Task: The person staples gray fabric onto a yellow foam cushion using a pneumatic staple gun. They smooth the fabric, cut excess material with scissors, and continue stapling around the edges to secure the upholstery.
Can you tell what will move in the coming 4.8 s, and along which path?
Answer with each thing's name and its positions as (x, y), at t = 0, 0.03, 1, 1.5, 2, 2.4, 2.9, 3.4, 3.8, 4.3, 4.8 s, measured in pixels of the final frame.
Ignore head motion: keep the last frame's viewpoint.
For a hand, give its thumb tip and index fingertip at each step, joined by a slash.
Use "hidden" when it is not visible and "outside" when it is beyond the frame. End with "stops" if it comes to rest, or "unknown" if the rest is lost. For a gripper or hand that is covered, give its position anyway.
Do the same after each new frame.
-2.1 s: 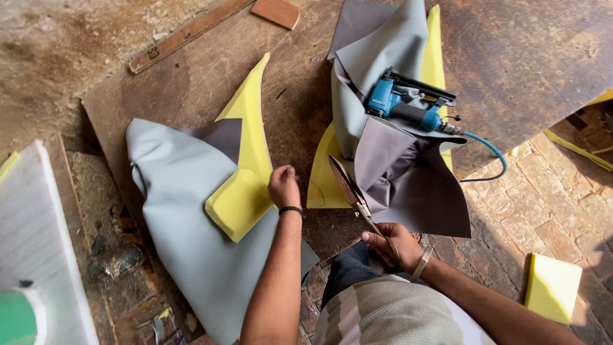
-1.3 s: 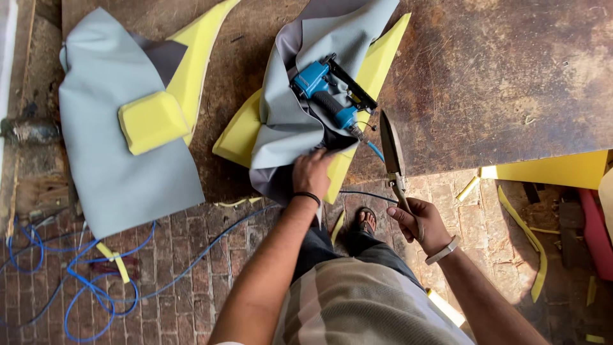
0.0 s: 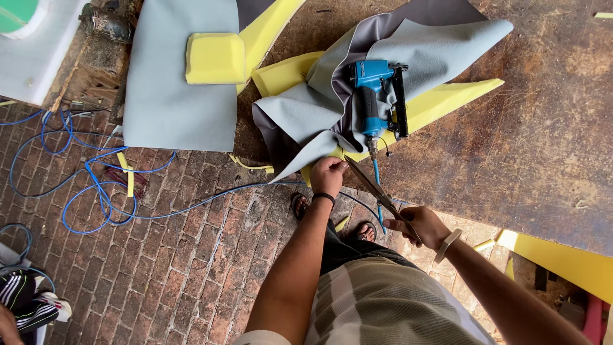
large metal scissors: (383, 199) (383, 199) (223, 146) (190, 73) stops
light blue air hose: (378, 192) (378, 192) (378, 192) (378, 192) (376, 205) (320, 235) (275, 262) (280, 290) (313, 333) outside outside
short piece of black thread: hidden hidden hidden (194, 130) (199, 143) stops
left hand: (344, 162)/(342, 162) (344, 163)/(342, 162) (212, 166)/(213, 166) (225, 145)/(219, 141) (258, 175)/(260, 170) (310, 269)/(307, 273) (281, 284)/(292, 267) (212, 319)/(227, 329) (295, 311)/(309, 310) outside outside
right hand: (385, 222)/(402, 232) (384, 221)/(400, 231) (251, 169)/(261, 173) (246, 121)/(248, 112) (364, 225)/(377, 213) (338, 205)/(329, 210) (281, 312)/(282, 307) (361, 268)/(353, 286) outside (578, 276)/(567, 286) outside

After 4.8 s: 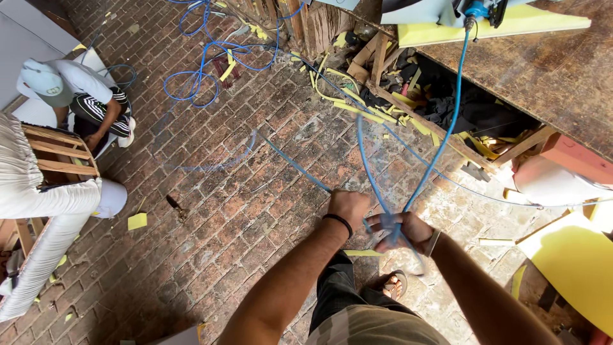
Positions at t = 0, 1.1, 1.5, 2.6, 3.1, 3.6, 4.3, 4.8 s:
light blue air hose: (388, 211) (404, 216) (417, 220) (389, 209) (445, 217) (497, 225) (483, 243) (488, 217)
left hand: (359, 213)/(358, 212) (326, 155)/(341, 178) (352, 156)/(352, 184) (360, 250)/(365, 250) (381, 215)/(360, 181) (405, 190)/(410, 154) (413, 194)/(416, 186) (376, 248)/(364, 243)
right hand: (387, 218)/(371, 220) (395, 238)/(404, 246) (399, 252)/(408, 256) (404, 217)/(391, 219) (481, 270)/(478, 271) (552, 279)/(542, 283) (546, 294)/(538, 290) (389, 241)/(393, 209)

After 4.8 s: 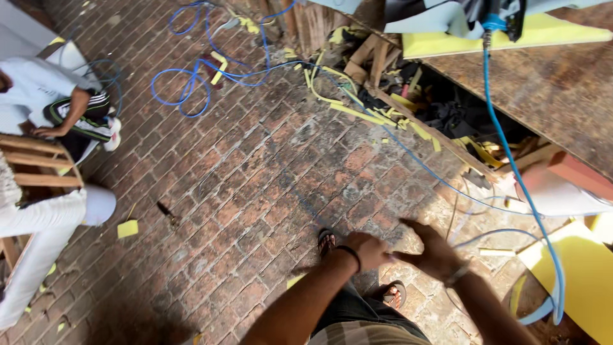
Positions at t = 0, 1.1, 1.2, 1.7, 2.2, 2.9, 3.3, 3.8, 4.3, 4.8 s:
light blue air hose: (508, 235) (377, 196) (350, 176) (339, 144) (349, 139) (395, 110) (405, 93) (319, 142) (250, 202) (289, 202)
tangled dark blue air hose: (193, 77) (193, 77) (193, 77) (193, 77) (193, 77) (193, 77) (268, 96) (289, 68) (308, 123) (143, 46)
left hand: (388, 262)/(374, 255) (338, 192)/(327, 194) (330, 168)/(324, 169) (324, 131)/(321, 127) (326, 110)/(322, 112) (306, 136)/(308, 123) (325, 135)/(322, 141) (294, 77)/(294, 70) (236, 160)/(232, 161) (260, 163)/(263, 162)
right hand: (402, 256)/(405, 222) (362, 184)/(367, 162) (354, 176)/(357, 171) (327, 133)/(329, 124) (313, 94)/(309, 107) (348, 68)/(346, 76) (347, 86)/(349, 90) (299, 95)/(294, 100) (316, 65)/(316, 72) outside

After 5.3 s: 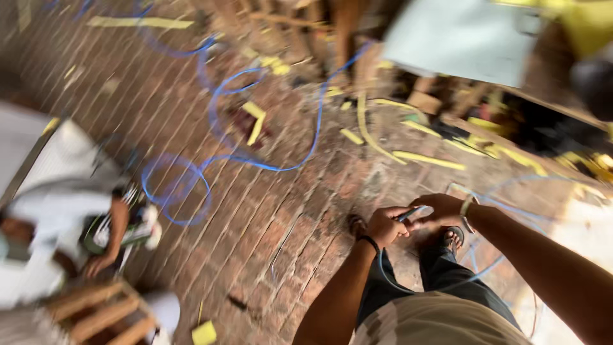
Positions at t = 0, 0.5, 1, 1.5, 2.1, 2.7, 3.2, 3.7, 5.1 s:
crumpled gray upholstery fabric: (582, 76) (582, 76) (582, 76) outside outside outside outside outside outside
large yellow foam cushion panel: (565, 56) (565, 56) (565, 56) (606, 123) (569, 151) (581, 171) stops
light blue air hose: (402, 218) (572, 333) outside stops
left hand: (405, 227)/(408, 207) (469, 257)/(470, 252) (573, 295)/(567, 287) outside outside outside outside outside outside
right hand: (414, 227)/(409, 211) outside outside outside outside outside outside outside outside

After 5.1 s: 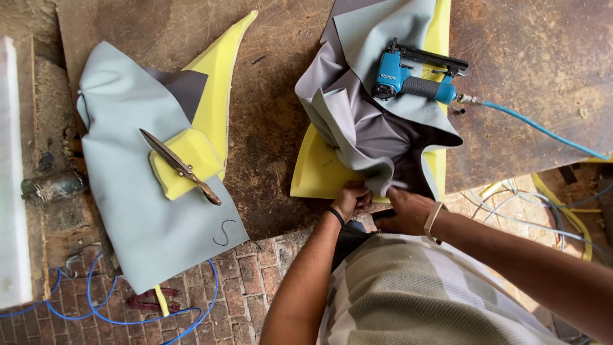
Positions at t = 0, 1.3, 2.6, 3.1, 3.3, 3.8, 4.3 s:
crumpled gray upholstery fabric: (374, 105) (365, 93) (377, 66) (377, 70) (375, 75) (371, 64) (373, 64)
left hand: (367, 184)/(366, 195) (372, 191)/(371, 204) (389, 162)/(410, 153) (386, 162)/(396, 158) (385, 164)/(395, 160) stops
right hand: (375, 222)/(386, 193) (375, 177)/(374, 185) (393, 165)/(393, 171) (389, 198)/(389, 206) (387, 232)/(397, 241) (380, 173)/(391, 175) (418, 169)/(428, 167)

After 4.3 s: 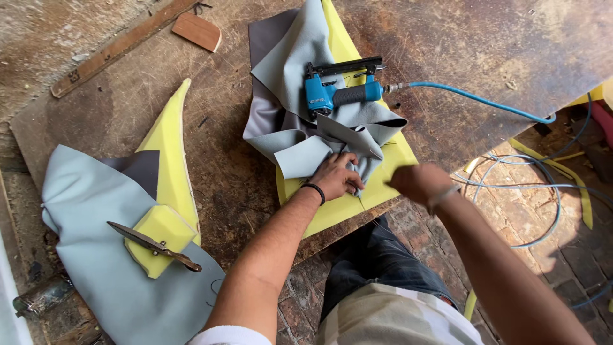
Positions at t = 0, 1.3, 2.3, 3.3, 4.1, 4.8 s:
blue pneumatic staple gun: (342, 86) (386, 229) (376, 215) (371, 208) (435, 146) (417, 118)
crumpled gray upholstery fabric: (316, 107) (317, 124) (317, 124) (314, 121) (311, 118) (294, 127)
left hand: (352, 194)/(357, 189) (356, 199)/(360, 196) (355, 186)/(361, 170) (356, 190)/(361, 173) (344, 187)/(355, 183) (287, 211)/(289, 205)
right hand: (383, 193)/(394, 188) (378, 235)/(389, 245) (373, 220)/(375, 222) (372, 216)/(380, 223) (429, 162)/(441, 136) (396, 135)/(393, 125)

